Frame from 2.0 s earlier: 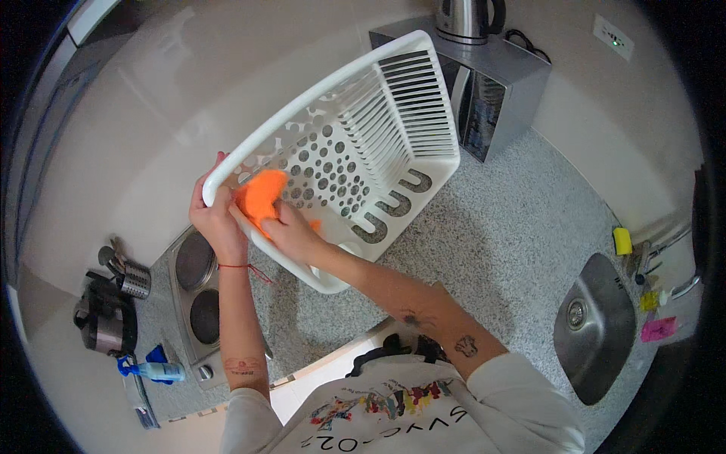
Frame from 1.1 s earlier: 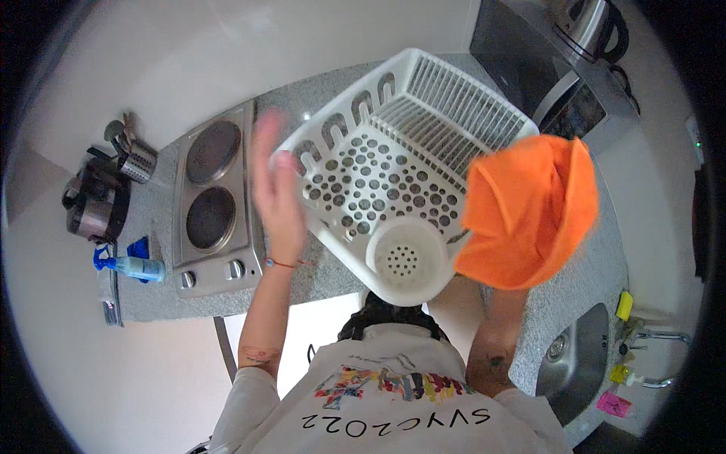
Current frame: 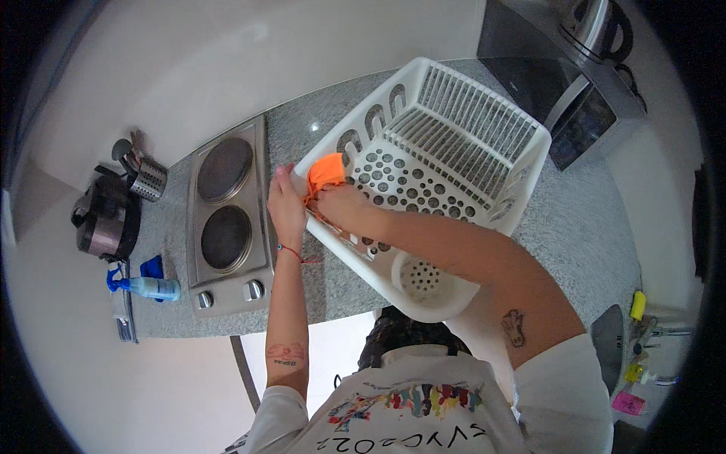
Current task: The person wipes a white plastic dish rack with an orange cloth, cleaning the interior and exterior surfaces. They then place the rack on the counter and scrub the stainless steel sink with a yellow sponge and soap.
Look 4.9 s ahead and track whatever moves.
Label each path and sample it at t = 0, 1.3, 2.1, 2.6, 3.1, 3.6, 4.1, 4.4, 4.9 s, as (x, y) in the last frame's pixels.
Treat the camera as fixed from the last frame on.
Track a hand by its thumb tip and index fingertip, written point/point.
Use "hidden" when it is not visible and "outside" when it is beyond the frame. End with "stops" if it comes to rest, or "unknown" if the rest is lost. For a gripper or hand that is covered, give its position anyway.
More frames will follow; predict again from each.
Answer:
white plastic dish rack: (422, 185) (407, 168) stops
orange cloth: (326, 179) (532, 233) (617, 153) (615, 162) (607, 166) (565, 215) (607, 215) (616, 294) hidden
left hand: (283, 168)/(290, 166) (336, 283)/(336, 266) unknown
right hand: (326, 210)/(321, 205) (506, 253)/(509, 228) (615, 146)/(612, 140) (619, 149)/(616, 144) (604, 157)/(600, 157) (549, 208)/(558, 197) (603, 199)/(611, 199) (615, 283)/(622, 285) unknown

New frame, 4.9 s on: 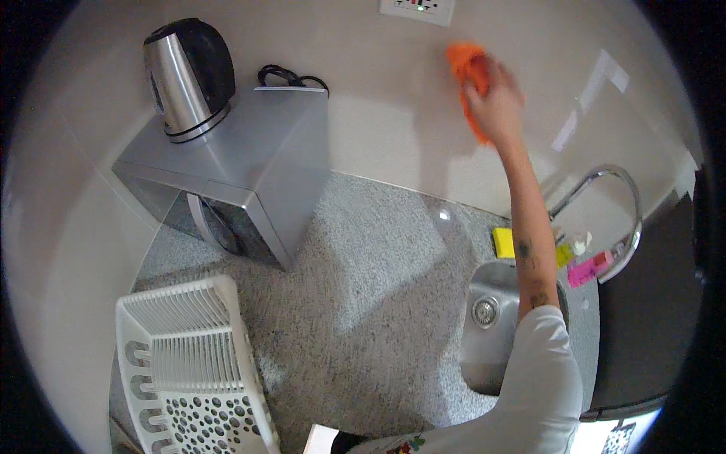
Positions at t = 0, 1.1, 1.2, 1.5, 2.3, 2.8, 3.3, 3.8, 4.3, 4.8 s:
white plastic dish rack: (193, 377) (193, 377) (193, 377) (193, 377) (213, 379) (214, 390) (315, 428) (384, 326) (382, 276) (385, 260)
orange cloth: (473, 82) (321, 352) (327, 380) (418, 272) (467, 381) (552, 370) (566, 329) (562, 336) (552, 347) (541, 359)
left hand: outside outside outside outside/(144, 450) (162, 297)/(156, 255) (137, 340)/(136, 325) (210, 451)/(211, 440) (378, 409)/(377, 394) (359, 345)/(364, 330) (385, 378)/(391, 360)
right hand: (468, 76)/(480, 57) (340, 376)/(329, 360) (344, 402)/(330, 389) (418, 297)/(418, 282) (459, 398)/(467, 385) (557, 354)/(565, 349) (591, 326)/(579, 309) (584, 341)/(577, 323) unknown

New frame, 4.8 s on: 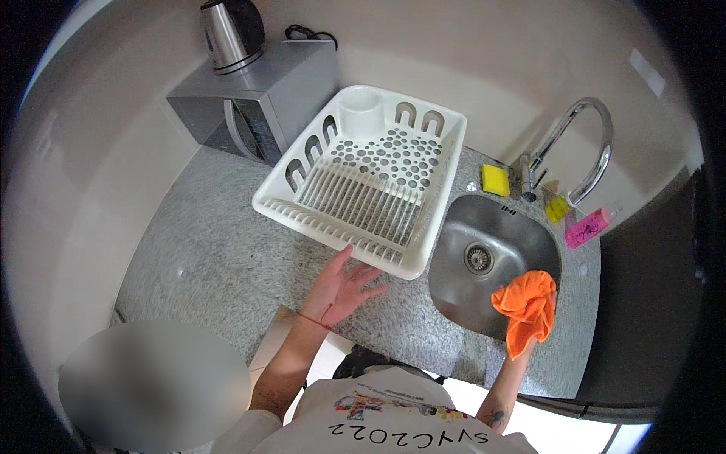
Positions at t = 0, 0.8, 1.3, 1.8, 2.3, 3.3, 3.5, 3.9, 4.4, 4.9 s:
orange cloth: (526, 309) (524, 342) (556, 369) (555, 289) (573, 344) (585, 295) stops
yellow and green sponge: (495, 179) (495, 179) (495, 179) (495, 179) (495, 179) (495, 179) (495, 179) (497, 174) (519, 260) (515, 279)
translucent white bottle cap: hidden (583, 266) (583, 266) (583, 266) (593, 246) (611, 199) stops
chrome gooseneck faucet: (586, 113) (586, 113) (586, 113) (586, 113) (586, 113) (586, 113) (586, 113) (586, 113) (586, 113) (571, 118)
left hand: (345, 245)/(361, 246) (387, 287)/(391, 282) (517, 304)/(519, 299) (553, 254)/(552, 249) (574, 277)/(578, 269) (608, 199)/(611, 197) (610, 201)/(620, 203) (495, 174)/(479, 154) (547, 231)/(535, 214) (533, 183)/(521, 180)
right hand: (550, 304)/(547, 285) (511, 352)/(528, 339) (563, 351)/(564, 365) (546, 283)/(552, 270) (570, 333)/(583, 332) (592, 210)/(602, 210) (591, 210)/(601, 209) (593, 259)/(604, 258) (568, 288)/(585, 284) (508, 274)/(519, 264)

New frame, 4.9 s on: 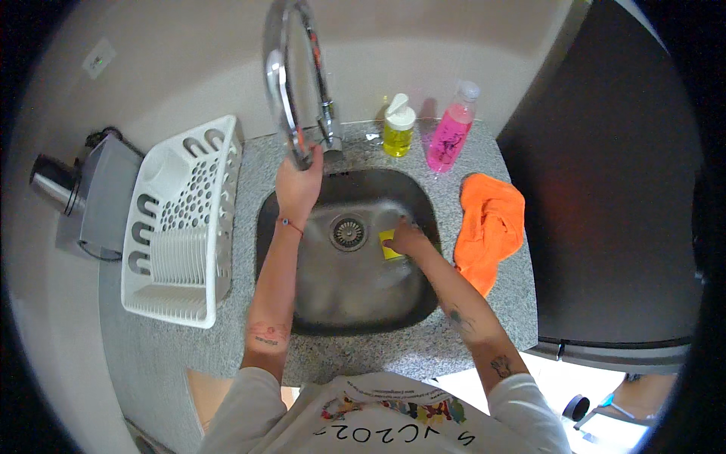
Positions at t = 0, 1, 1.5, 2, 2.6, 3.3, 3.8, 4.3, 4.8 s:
yellow and green sponge: (392, 244) (411, 234) (425, 227) (440, 225) (462, 82) (395, 230) (481, 152) (446, 241) (426, 256)
pink soap bottle: (451, 133) (451, 133) (451, 133) (451, 133) (444, 140) (347, 290) (419, 177) (442, 141) (445, 147)
translucent white bottle cap: (468, 90) (468, 90) (449, 79) (427, 69) hidden hidden hidden hidden hidden
chrome gooseneck faucet: (286, 51) (285, 18) stops
left hand: (319, 149)/(310, 150) (363, 214)/(364, 199) (466, 106)/(480, 92) (442, 68)/(430, 62) (458, 151)/(437, 122) (379, 271)/(370, 278) (429, 198)/(417, 160) (454, 152)/(432, 119) (475, 88)/(481, 81)
right hand: (384, 240)/(397, 220) (356, 248)/(361, 240) (442, 216)/(416, 213) (457, 217)/(438, 208) (454, 95)/(460, 72) (377, 210)/(378, 225) (487, 132)/(458, 133) (469, 231)/(437, 223) (446, 243)/(419, 235)

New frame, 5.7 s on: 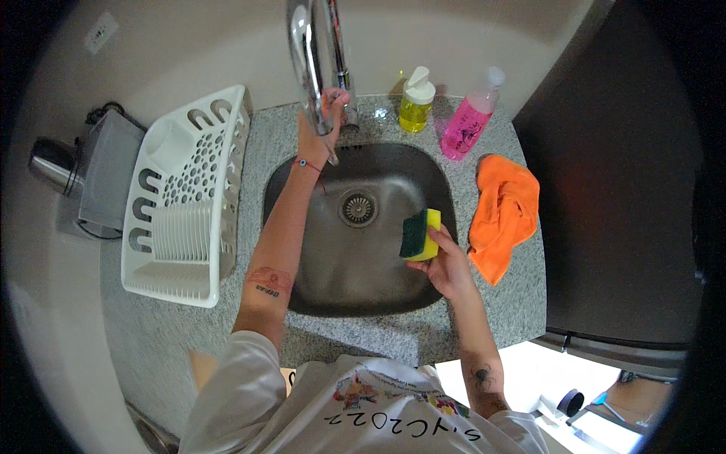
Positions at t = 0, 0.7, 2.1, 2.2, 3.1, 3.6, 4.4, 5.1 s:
yellow and green sponge: (421, 235) (368, 237) (356, 218) (354, 218) (371, 191) (351, 206) (299, 237) (284, 203)
chrome gooseneck faucet: (309, 40) (385, 35) (378, 70) stops
left hand: (345, 95)/(346, 100) (358, 89)/(355, 89) (240, 340)/(221, 328) (240, 340)/(221, 328) (245, 350)/(226, 335) (244, 346)/(224, 329) (245, 345)/(228, 331) (242, 344)/(232, 335)
right hand: (434, 229)/(423, 220) (362, 239)/(365, 234) (364, 224)/(363, 221) (364, 223)/(364, 219) (372, 197)/(373, 187) (359, 209)/(358, 205) (306, 233)/(302, 227) (290, 197)/(290, 190)

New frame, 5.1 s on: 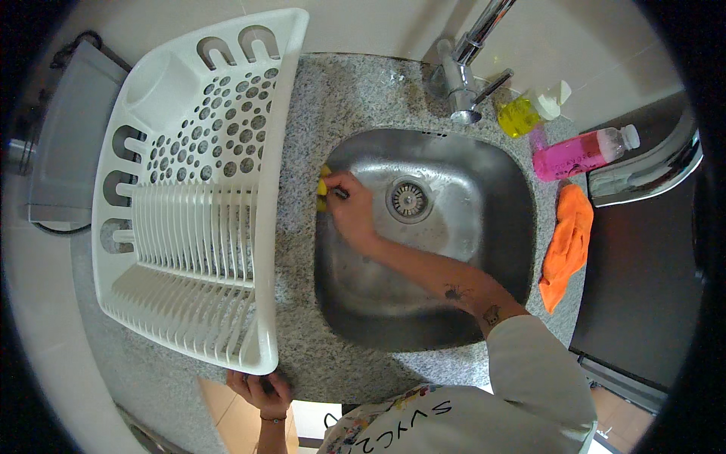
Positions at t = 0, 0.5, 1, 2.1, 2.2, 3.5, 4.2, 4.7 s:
yellow and green sponge: (324, 188) (449, 149) (441, 161) hidden hidden (371, 299) (334, 328) (359, 321)
right hand: (333, 181)/(335, 172) (441, 155)/(449, 148) (432, 163)/(440, 162) (315, 196)/(313, 197) (311, 211)/(310, 212) (373, 278)/(356, 270) (340, 317)/(335, 309) (363, 318)/(369, 310)

